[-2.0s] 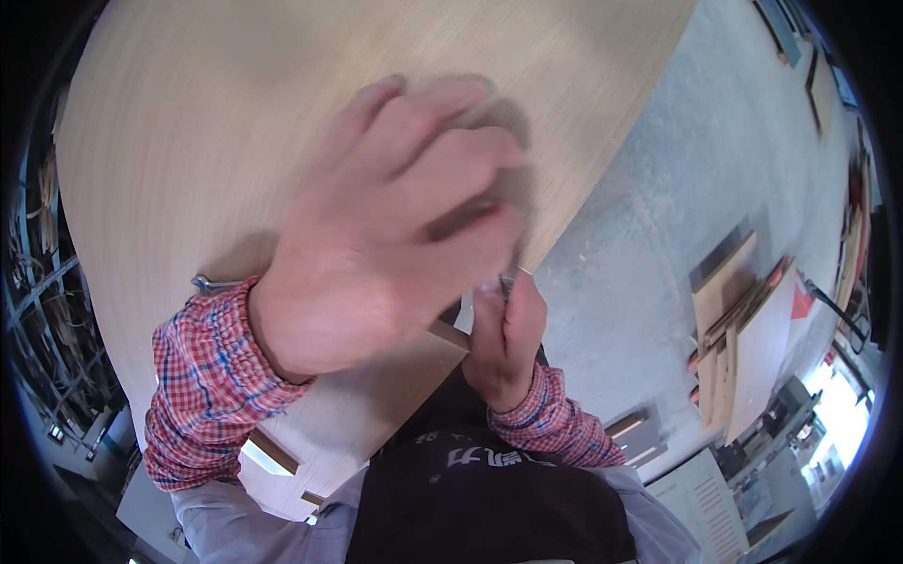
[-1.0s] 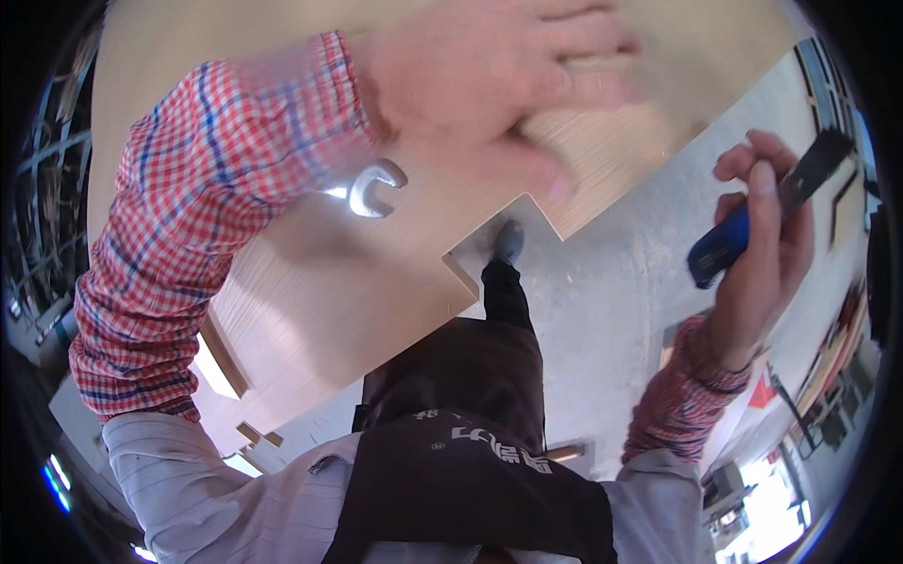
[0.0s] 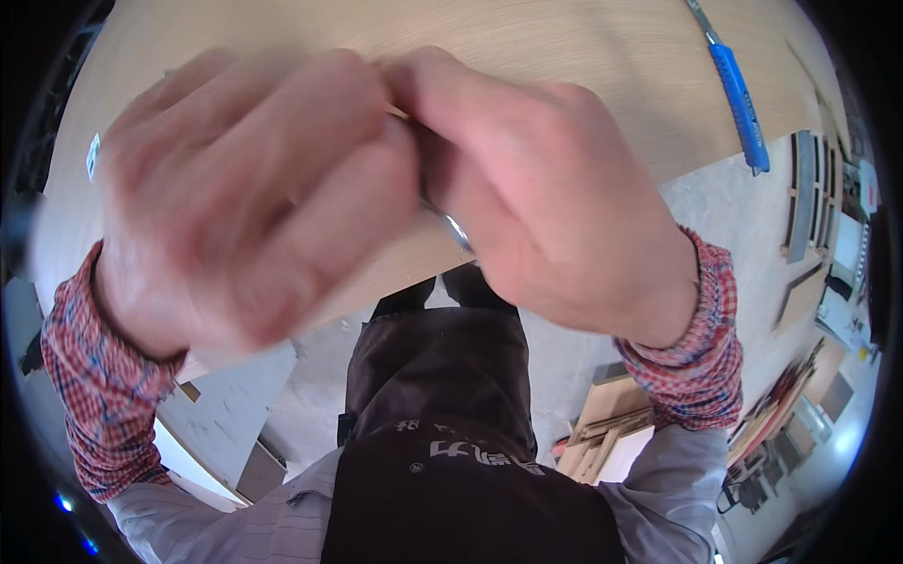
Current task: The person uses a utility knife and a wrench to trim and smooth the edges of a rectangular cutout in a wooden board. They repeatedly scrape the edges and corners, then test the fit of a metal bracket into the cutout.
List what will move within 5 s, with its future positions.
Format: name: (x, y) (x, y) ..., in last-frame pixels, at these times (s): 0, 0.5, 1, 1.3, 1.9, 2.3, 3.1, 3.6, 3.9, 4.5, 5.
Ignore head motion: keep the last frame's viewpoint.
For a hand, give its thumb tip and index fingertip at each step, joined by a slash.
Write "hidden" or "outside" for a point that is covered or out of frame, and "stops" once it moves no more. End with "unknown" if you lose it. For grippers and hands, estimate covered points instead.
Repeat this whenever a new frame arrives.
silver open-end wrench: (440, 214) (586, 282) (499, 214) (507, 209) (500, 207) (515, 211) (509, 228) (532, 208) (520, 211) (526, 218) (491, 243)
left hand: (319, 178)/(367, 121) (434, 465)/(387, 394) (320, 257)/(330, 197) (332, 248)/(330, 201) (335, 242)/(332, 193) (338, 239)/(338, 187) (351, 234)/(358, 184) (334, 245)/(342, 192) (339, 241)/(344, 192) (321, 259)/(325, 195) (320, 274)/(325, 208)
right hand: (416, 165)/(406, 113) (560, 338)/(553, 331) (504, 224)/(489, 240) (498, 232)/(495, 240) (491, 232)/(487, 242) (503, 245)/(468, 225) (500, 262)/(486, 246) (522, 234)/(522, 241) (506, 246)/(510, 247) (519, 239)/(498, 254) (499, 268)/(510, 268)

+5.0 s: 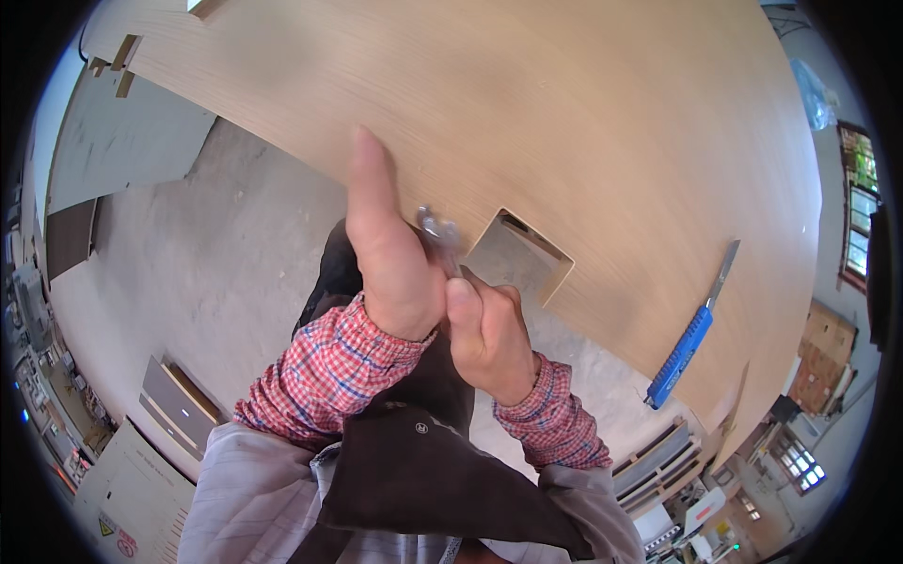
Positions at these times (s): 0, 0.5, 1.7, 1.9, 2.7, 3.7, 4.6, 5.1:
silver open-end wrench: (450, 265) (467, 272) (454, 271) (478, 288) (472, 286) (496, 268) (667, 285) (621, 246)
white-faced wooden block: (202, 6) (202, 6) (202, 6) (202, 6) (202, 6) (202, 6) (202, 6) outside
left hand: (360, 135)/(407, 109) (401, 126)/(436, 113) (403, 141)/(433, 132) (396, 135)/(437, 123) (402, 144)/(452, 128) (406, 154)/(466, 149) (179, 177)/(176, 136) (270, 13)/outside
right hand: (443, 284)/(440, 294) (478, 283)/(445, 305) (442, 294)/(429, 295) (456, 303)/(426, 275) (482, 299)/(431, 325) (499, 304)/(459, 355) (587, 291)/(580, 297) (566, 253)/(574, 246)

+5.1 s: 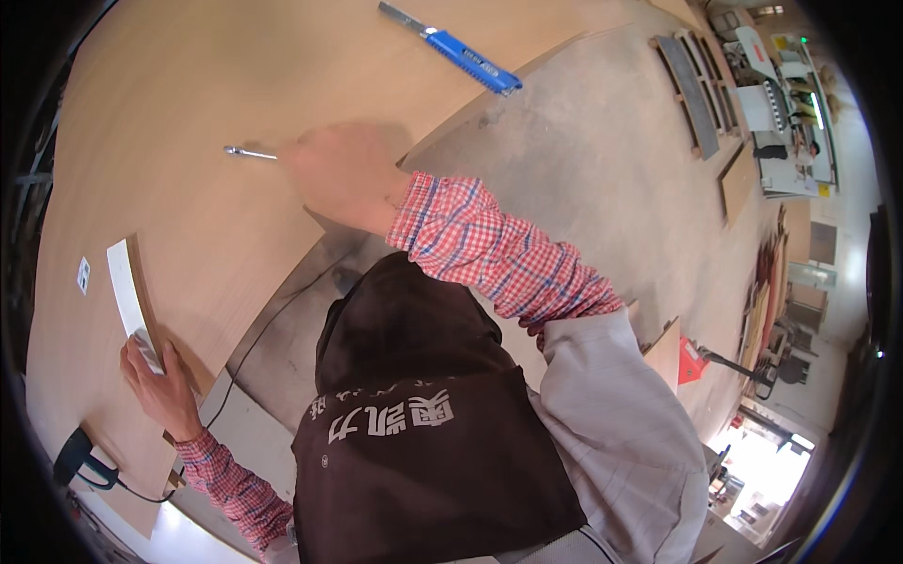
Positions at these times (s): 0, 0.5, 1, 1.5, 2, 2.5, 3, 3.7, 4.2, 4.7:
blue utility knife: (454, 51) (454, 51) (502, 13) (554, 17) (477, 282) (332, 403) (282, 361) (275, 361) (246, 468) (230, 482)
silver open-end wrench: (275, 155) (297, 83) stops
white-faced wooden block: (131, 303) (125, 316) (111, 328) (107, 332) (123, 224) hidden hidden hidden hidden hidden
left hand: (161, 343)/(129, 336) (153, 357)/(127, 349) (129, 364)/(107, 352) (121, 360)/(99, 347) (121, 267)/(104, 246) (166, 376)/(143, 334) (211, 408)/(189, 355) (207, 400)/(199, 363) (177, 396)/(186, 364) (181, 391)/(187, 368)
right hand: (309, 173)/(308, 165) (368, 55)/(371, 27) (488, 18)/(507, 10) (537, 13)/(551, 21) (478, 281)/(463, 266) (303, 423)/(302, 395) (253, 358)/(255, 343) (245, 355)/(247, 335) (229, 449)/(215, 448) (202, 441)/(196, 452)

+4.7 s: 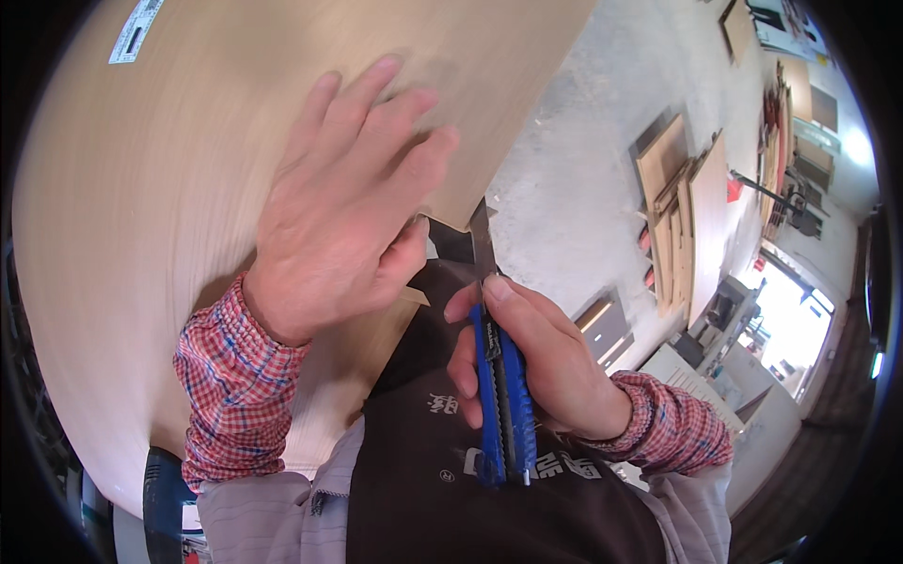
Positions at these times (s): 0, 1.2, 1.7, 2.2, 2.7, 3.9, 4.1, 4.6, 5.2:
blue utility knife: (492, 352) (483, 363) (497, 294) (484, 273) (487, 273) (543, 192) (547, 178) (497, 247) (463, 227)
left hand: (389, 214)/(440, 132) (390, 213)/(446, 150) (382, 245)/(420, 152) (412, 230)/(438, 136) (397, 259)/(435, 162) (400, 276)/(310, 284) (396, 280)/(315, 289) (315, 338)/(286, 328) (311, 334)/(287, 340)
right hand: (496, 272)/(453, 320) (461, 283)/(447, 329) (493, 238)/(475, 271) (480, 243)/(462, 265) (485, 246)/(466, 267) (541, 225)/(507, 188) (556, 215)/(515, 168) (521, 246)/(517, 241) (477, 226)/(481, 219)

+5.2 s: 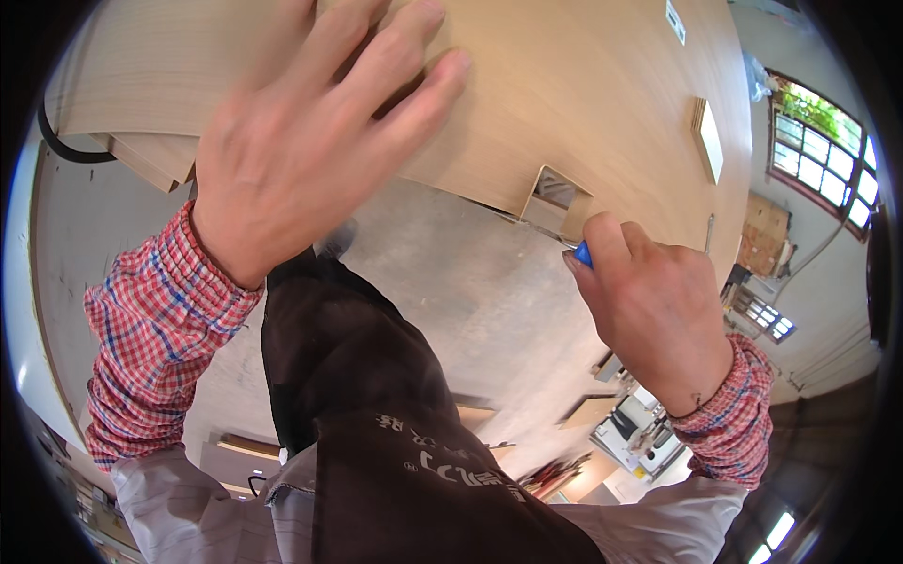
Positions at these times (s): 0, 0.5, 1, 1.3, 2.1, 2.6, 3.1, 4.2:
blue utility knife: (578, 251) (570, 240) (570, 310) (592, 264) (568, 252) (577, 229) (549, 264) (463, 333)
left hand: (411, 89)/(439, 54) (413, 85)/(440, 54) (428, 84)/(448, 50) (417, 85)/(443, 48) (424, 72)/(442, 36) (428, 71)/(448, 37) (426, 82)/(447, 38) (503, 199)/(588, 205)
right hand: (582, 262)/(614, 260) (583, 247)/(608, 251) (574, 313)/(609, 308) (589, 278)/(625, 274) (567, 264)/(600, 260) (571, 242)/(604, 240) (553, 271)/(583, 267) (485, 336)/(462, 305)

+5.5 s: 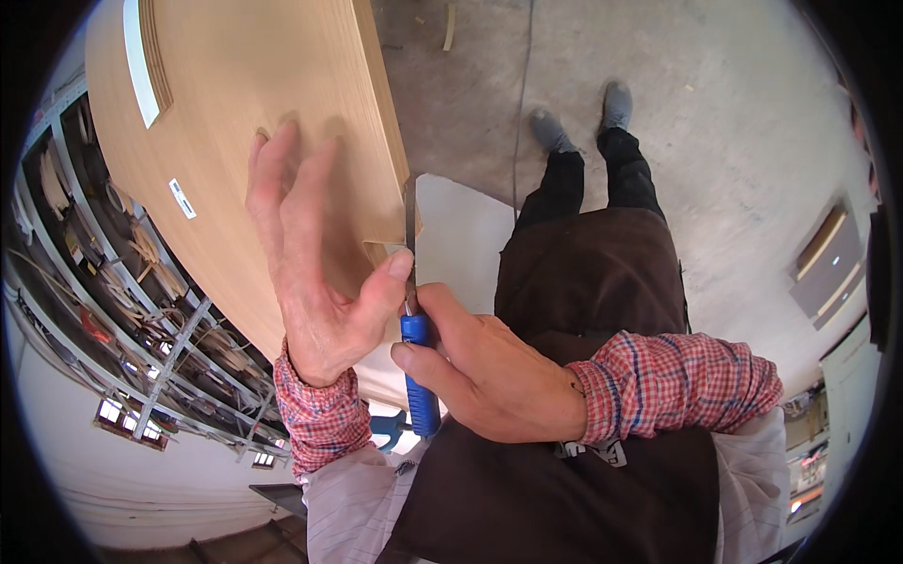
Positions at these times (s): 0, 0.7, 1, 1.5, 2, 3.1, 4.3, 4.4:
blue utility knife: (415, 321) (410, 329) (414, 319) (410, 330) (408, 320) (579, 231) (572, 246) (553, 237)
left hand: (407, 252)/(331, 143) (406, 253)/(326, 147) (401, 244)/(330, 142) (403, 253)/(316, 142) (392, 248)/(318, 142) (399, 239)/(302, 147) (503, 314)/(478, 250) (487, 317)/(465, 245)
right hand: (403, 356)/(420, 323) (401, 356)/(416, 327) (402, 347)/(420, 323) (403, 360)/(413, 326) (398, 346)/(412, 325) (598, 187)/(558, 184) (608, 257)/(555, 230) (591, 242)/(535, 226)

